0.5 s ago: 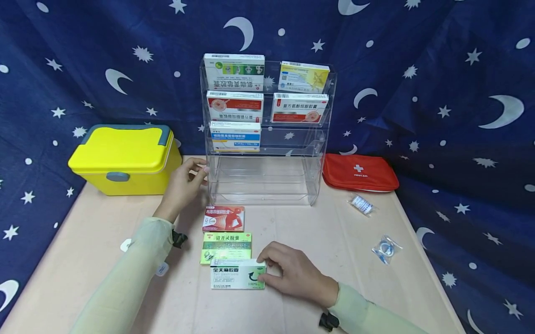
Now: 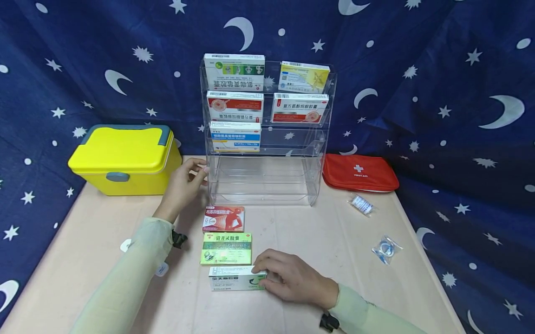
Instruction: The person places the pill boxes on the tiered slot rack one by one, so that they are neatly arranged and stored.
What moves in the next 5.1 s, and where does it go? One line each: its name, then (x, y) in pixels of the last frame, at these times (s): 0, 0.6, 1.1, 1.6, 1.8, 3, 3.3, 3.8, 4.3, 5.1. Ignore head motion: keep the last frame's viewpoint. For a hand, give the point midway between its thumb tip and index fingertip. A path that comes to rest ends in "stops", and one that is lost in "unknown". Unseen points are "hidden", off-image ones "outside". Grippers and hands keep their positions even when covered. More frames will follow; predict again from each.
white and green pill box: (237, 278) (277, 175) (291, 131) (289, 131) (289, 136) (295, 139) stops
right hand: (261, 281) (301, 176) (314, 128) (311, 124) (310, 127) (317, 132) (304, 151) (256, 236) (249, 245) (252, 247)

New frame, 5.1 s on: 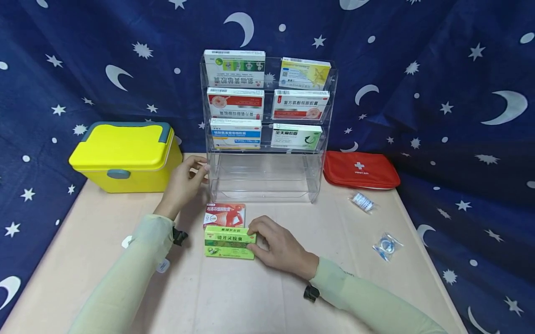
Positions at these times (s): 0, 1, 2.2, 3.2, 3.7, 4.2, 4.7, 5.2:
lime green pill box: (230, 242) (237, 180) (234, 164) stops
right hand: (252, 244) (264, 181) (256, 165) (242, 217) (243, 216) (243, 219) (248, 212) (247, 225)

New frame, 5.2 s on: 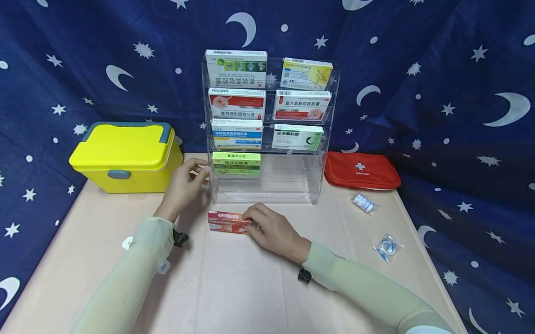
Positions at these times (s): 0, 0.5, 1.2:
red pill box: (230, 223) (261, 174) (293, 161)
right hand: (248, 225) (286, 175) (312, 157)

